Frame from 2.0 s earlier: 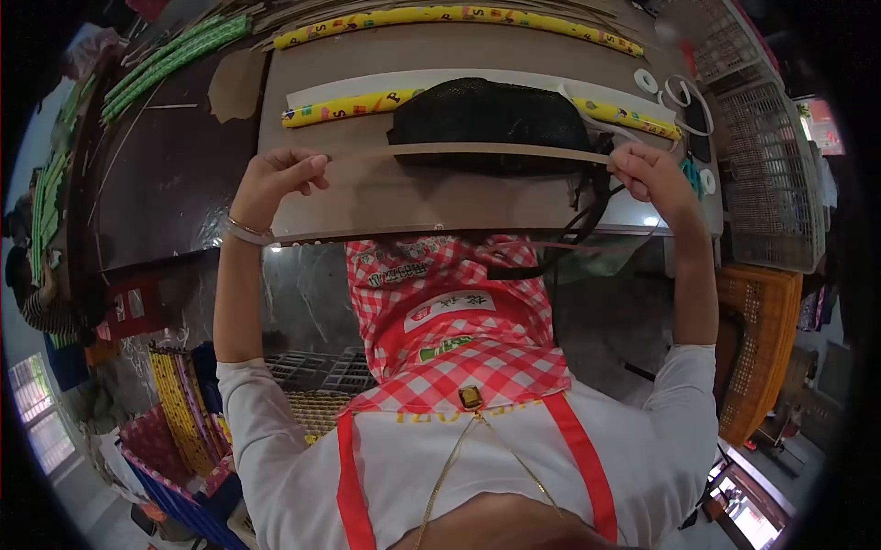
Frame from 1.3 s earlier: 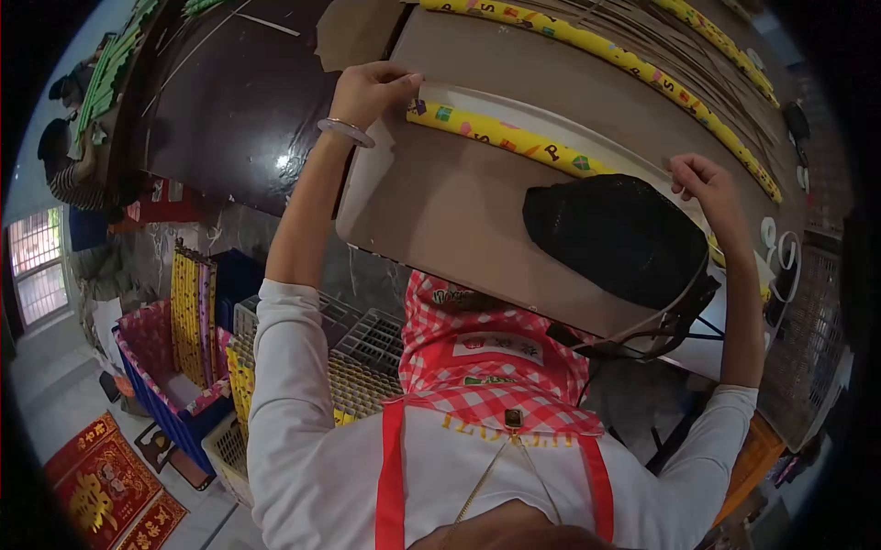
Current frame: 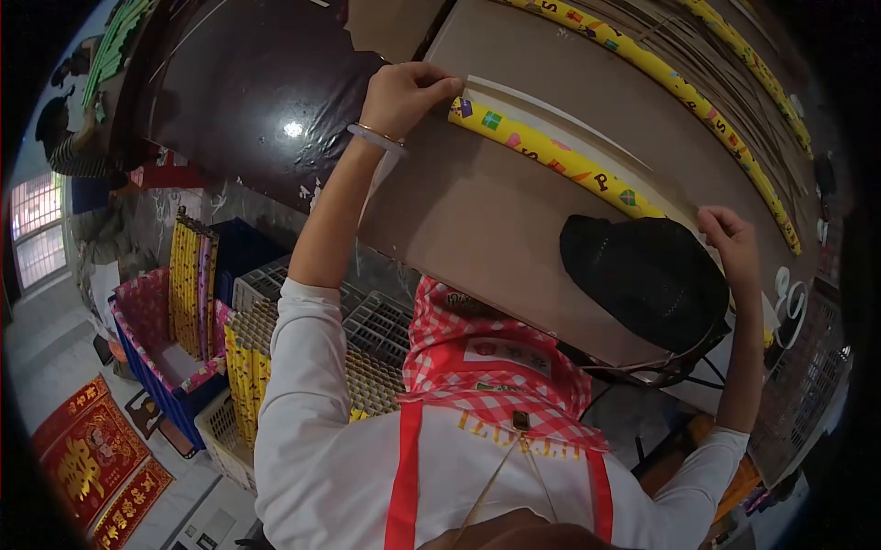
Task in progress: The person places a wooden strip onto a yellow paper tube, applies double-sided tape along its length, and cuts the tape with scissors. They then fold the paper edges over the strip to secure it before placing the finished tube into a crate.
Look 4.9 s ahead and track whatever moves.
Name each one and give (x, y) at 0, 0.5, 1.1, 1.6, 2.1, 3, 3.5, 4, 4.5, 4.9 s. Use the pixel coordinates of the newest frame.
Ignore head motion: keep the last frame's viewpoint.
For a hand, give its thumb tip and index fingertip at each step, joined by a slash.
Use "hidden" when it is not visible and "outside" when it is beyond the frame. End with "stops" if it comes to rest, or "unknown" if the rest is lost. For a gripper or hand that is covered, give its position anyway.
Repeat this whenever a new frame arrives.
long thin brown wooden strip: (647, 176) (647, 176) (645, 178) (683, 212) (691, 219) (695, 222) (685, 211) (658, 193) stops
right hand: (702, 214)/(697, 217) (702, 216)/(697, 218) (700, 218)/(695, 220) (722, 248)/(715, 252) (720, 247)/(720, 252) (713, 240)/(715, 248) (713, 241)/(717, 249) (715, 241)/(726, 238) (553, 116)/(520, 109) (610, 142)/(580, 135)

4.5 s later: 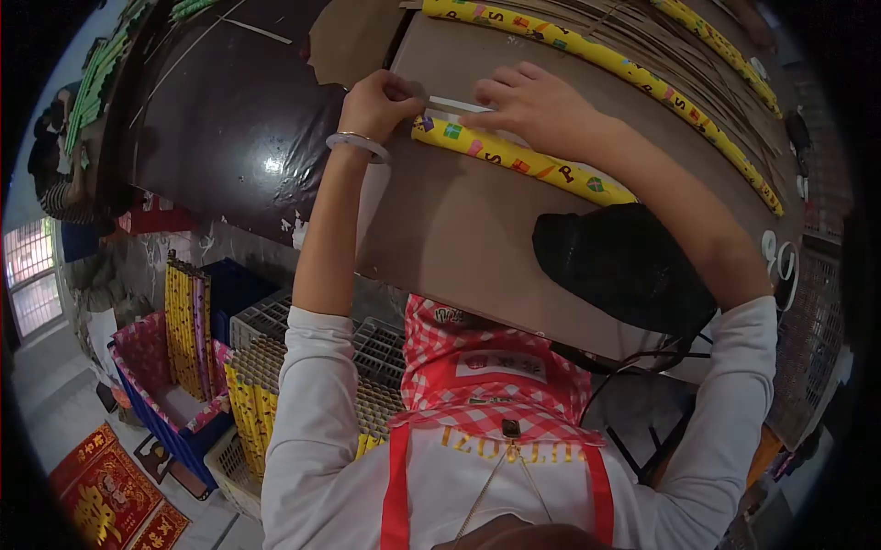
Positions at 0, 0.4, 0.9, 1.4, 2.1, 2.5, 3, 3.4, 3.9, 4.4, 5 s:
long thin brown wooden strip: (633, 173) (628, 173) (657, 196) (673, 211) (699, 230) (699, 230) (699, 230) (706, 236) (700, 231) stops
white tape backing strip: hidden hidden hidden hidden (733, 264) (753, 276) (763, 294) (794, 304) stops
left hand: (418, 106)/(405, 95) (417, 104)/(406, 93) (409, 101)/(397, 91) (536, 79)/(527, 67) (686, 220)/(682, 208) (686, 219)/(682, 213) stops
right hand: (508, 119)/(475, 117) (568, 134)/(538, 132) (695, 212)/(672, 207) (694, 213)/(683, 209) (720, 262)/(720, 256) (755, 283)/(756, 281) (786, 319)/(791, 318) (732, 266)/(739, 256) (749, 272)/(745, 270) (748, 271)/(748, 278) (750, 271)/(749, 277)

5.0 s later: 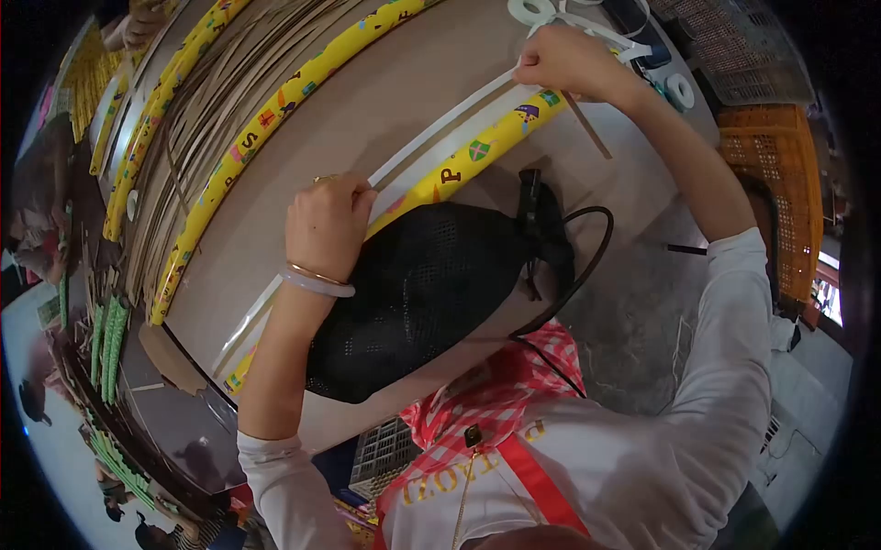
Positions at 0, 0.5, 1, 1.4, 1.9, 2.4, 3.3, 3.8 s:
long thin brown wooden strip: (388, 177) (384, 182) (365, 191) (372, 188) (368, 204) (394, 181) (402, 177) (402, 179)
white tape backing strip: (585, 23) (585, 23) (585, 23) (585, 23) (585, 23) (580, 36) (559, 25) (587, 10)
left hand: (368, 194)/(361, 192) (366, 186)/(374, 153) (390, 176)/(421, 158) (395, 166)/(413, 160) (384, 195)/(386, 193) (442, 150)/(458, 141) (459, 145)/(457, 138) (453, 145)/(452, 138)
right hand: (521, 74)/(536, 72) (523, 76)/(535, 70) (532, 73)/(559, 64) (527, 142)/(502, 119) (502, 167)/(476, 149) (502, 163)/(485, 141) (547, 52)/(556, 50) (573, 30)/(583, 30)

